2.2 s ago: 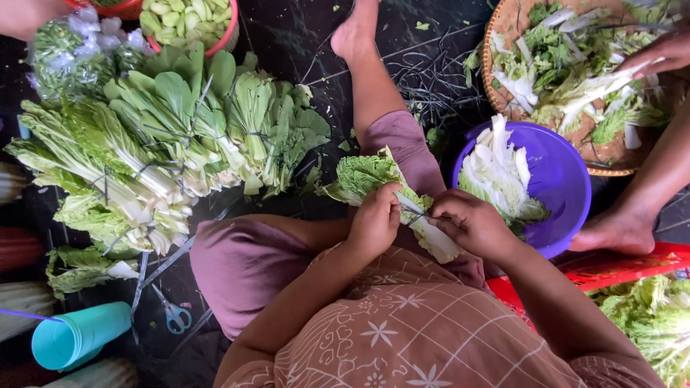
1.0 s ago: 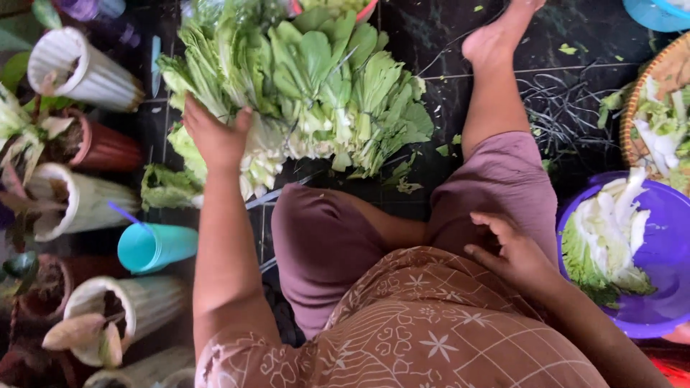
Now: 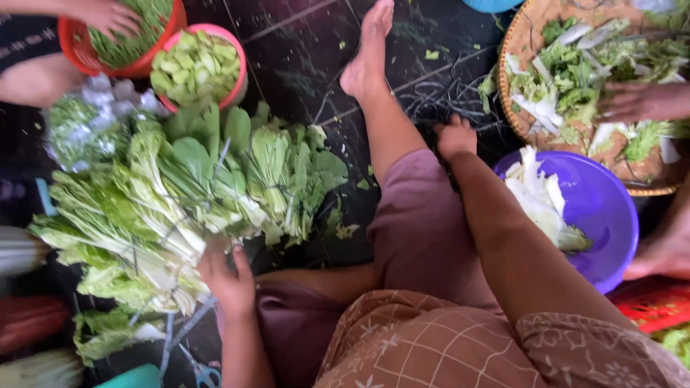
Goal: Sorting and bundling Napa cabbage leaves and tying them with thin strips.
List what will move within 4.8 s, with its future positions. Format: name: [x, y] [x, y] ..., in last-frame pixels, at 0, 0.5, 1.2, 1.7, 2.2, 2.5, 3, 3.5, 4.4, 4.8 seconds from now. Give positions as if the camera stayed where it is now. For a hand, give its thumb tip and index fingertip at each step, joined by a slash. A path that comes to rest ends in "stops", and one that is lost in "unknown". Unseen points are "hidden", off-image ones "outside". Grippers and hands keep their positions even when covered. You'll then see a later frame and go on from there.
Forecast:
bunch of broad pale Napa cabbage leaves: [537, 197] [537, 197] [537, 197] [516, 204] [509, 204] [508, 200] [631, 186] [580, 193] [447, 253] [437, 245]
thin grey tying strip: hidden [453, 104] [448, 276] [460, 273] [459, 275] [460, 275] [463, 275] [472, 280] [426, 279] [407, 279]
left hand: [236, 248]/[223, 238] [255, 245]/[251, 235] [409, 276]/[411, 271] [404, 282]/[389, 251] [392, 276]/[382, 252] [396, 278]/[387, 254] [395, 278]/[387, 256] [409, 283]/[392, 254] [411, 272]/[402, 266] [412, 281]/[409, 278]
right hand: [440, 136]/[435, 131] [461, 105]/[456, 111] [478, 285]/[472, 278] [514, 201]/[520, 190] [506, 184]/[521, 161] [499, 184]/[520, 157] [669, 180]/outside [639, 161]/[636, 150] [447, 315]/[429, 317] [438, 301]/[428, 297]

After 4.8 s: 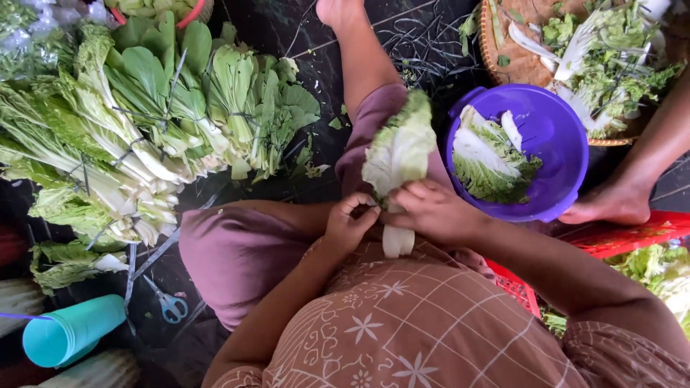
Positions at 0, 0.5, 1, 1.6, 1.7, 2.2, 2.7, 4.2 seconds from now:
thin grey tying strip: [373, 207] [420, 203] [419, 205] [414, 185] [416, 188] [409, 188] [414, 198] [420, 192]
left hand: [377, 209]/[374, 206] [385, 209]/[383, 205] [375, 190]/[383, 192] [418, 191]/[410, 176] [417, 191]/[414, 183] [403, 186]/[408, 186] [402, 184]/[404, 183] [412, 184]/[413, 185]
right hand: [398, 220]/[389, 217] [440, 205]/[436, 186] [447, 213]/[443, 205] [419, 184]/[417, 170] [412, 179]/[410, 165] [431, 144]/[427, 123] [446, 208]/[434, 187] [447, 218]/[448, 208]

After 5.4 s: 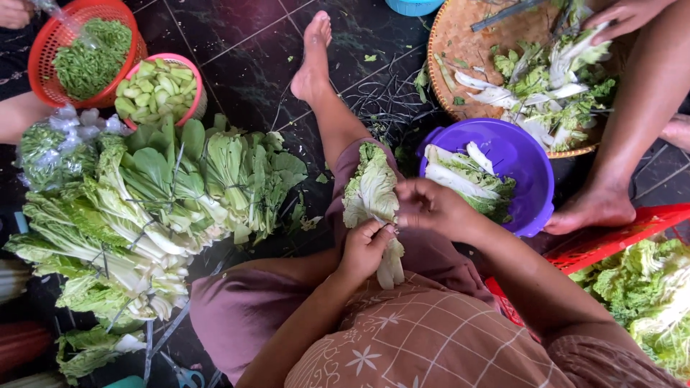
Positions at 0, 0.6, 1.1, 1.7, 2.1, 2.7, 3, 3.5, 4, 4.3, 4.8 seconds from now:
thin grey tying strip: [390, 225] [363, 208] [372, 233] [364, 225] [362, 236] [397, 221] [394, 224] [402, 223] [404, 225] [404, 229] [398, 225]
left hand: [390, 226]/[393, 233] [388, 222]/[388, 220] [396, 232]/[394, 230] [393, 228]/[391, 226] [384, 231]/[381, 234] [396, 225]/[381, 214] [398, 227]/[390, 222] [394, 213]/[392, 214] [392, 219]/[390, 205] [379, 218]/[364, 189] [387, 226]/[374, 196]
right hand: [398, 220]/[399, 191] [395, 238]/[390, 237] [398, 235]/[398, 230] [394, 230]/[395, 225] [401, 226]/[404, 227] [416, 220]/[414, 218] [393, 226]/[391, 219] [406, 227]/[401, 222] [410, 222]/[407, 212] [407, 223]/[401, 218] [399, 226]/[396, 223]

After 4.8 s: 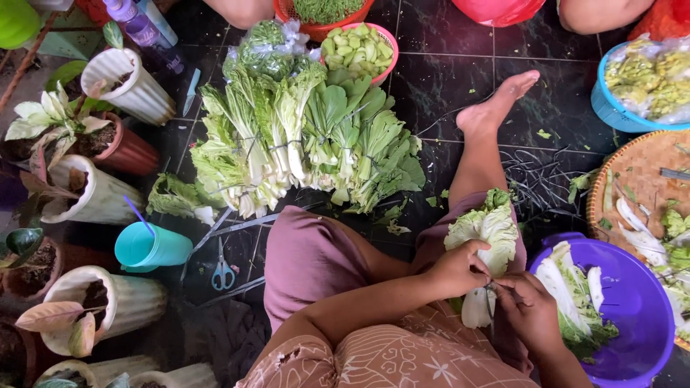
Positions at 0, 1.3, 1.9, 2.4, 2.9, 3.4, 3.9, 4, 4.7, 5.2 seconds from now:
bunch of broad pale Napa cabbage leaves: [484, 246] [483, 248] [250, 96] [234, 125] stops
thin grey tying strip: [488, 286] [480, 283] [265, 132] [242, 138] stops
thin grey tying strip: hidden hidden hidden hidden hidden hidden hidden hidden [528, 333] [466, 306]
left hand: [489, 279]/[488, 246] [478, 292]/[466, 256] [285, 156]/[245, 130] [413, 301]/[409, 285] [402, 288]/[413, 270] [411, 280]/[424, 263] [411, 263]/[417, 254] [414, 257]/[423, 247] [424, 266]/[427, 260] [410, 262]/[408, 263]
right hand: [496, 287]/[496, 282] [514, 293]/[506, 286] [481, 276]/[473, 269] [478, 269]/[471, 265] [499, 228]/[496, 228] [533, 214]/[528, 215] [493, 225]/[488, 211] [479, 252]/[459, 250] [542, 330]/[543, 327] [554, 284]/[580, 273]

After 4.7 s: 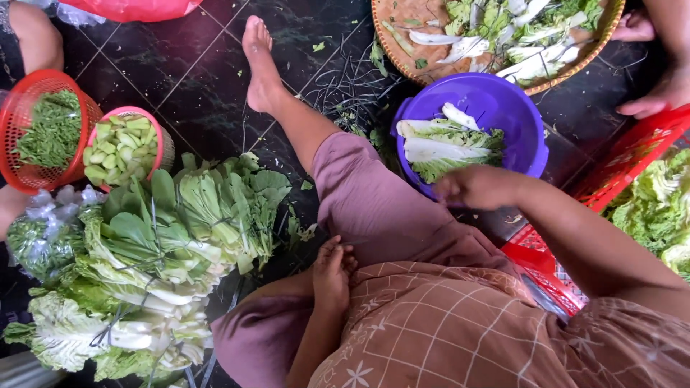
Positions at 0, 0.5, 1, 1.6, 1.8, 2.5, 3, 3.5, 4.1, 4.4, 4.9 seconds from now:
bunch of green-tipped Napa cabbage leaves: [447, 149] [449, 142] [441, 140] [444, 146] [464, 124] [464, 119] [429, 130] [372, 196] [372, 206] [377, 208] [367, 210]
thin grey tying strip: [440, 216] [401, 230] [392, 228] hidden hidden hidden hidden hidden hidden [354, 268] [364, 254]
left hand: [340, 247]/[339, 238] [333, 250]/[337, 248] [335, 249]/[337, 247] [334, 249]/[338, 247] [334, 249]/[338, 247] [334, 253]/[337, 249] [336, 249]/[338, 247] [343, 243]/[350, 249] [346, 252]/[342, 251] [373, 259]/[370, 256] [375, 251]/[373, 252]
right hand: [443, 205]/[445, 198] [428, 152]/[433, 126] [398, 142]/[406, 111] [420, 132]/[428, 118] [450, 103]/[460, 90] [435, 104]/[432, 96] [400, 124]/[400, 96] [368, 258]/[357, 263] [369, 230]/[343, 235] [385, 236]/[353, 209] [363, 229]/[372, 206]

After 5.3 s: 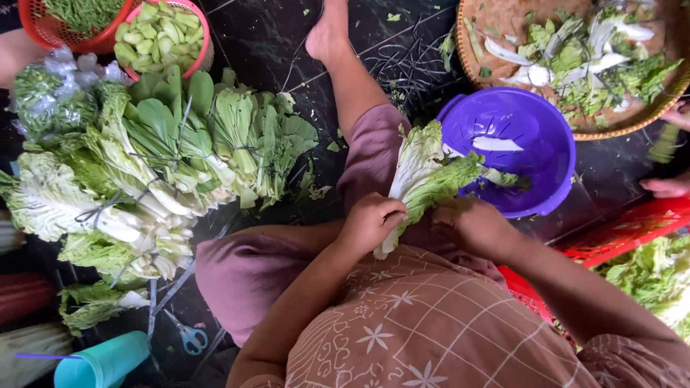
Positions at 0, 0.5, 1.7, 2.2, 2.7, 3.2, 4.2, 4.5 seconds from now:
thin grey tying strip: [394, 219] [385, 206] [370, 198] [374, 206] [377, 207] [374, 207] [408, 210] [413, 205]
left hand: [404, 213]/[406, 208] [401, 209]/[394, 211] [396, 202]/[396, 199] [396, 204]/[399, 201] [404, 207]/[407, 204] [393, 209]/[395, 210] [416, 213]/[411, 215] [414, 212]/[415, 207]
right hand: [434, 228]/[440, 225] [387, 203]/[383, 199] [400, 210]/[400, 207] [400, 206]/[406, 208] [410, 207]/[411, 204] [452, 188]/[444, 190] [413, 217]/[406, 207] [423, 208]/[421, 201]

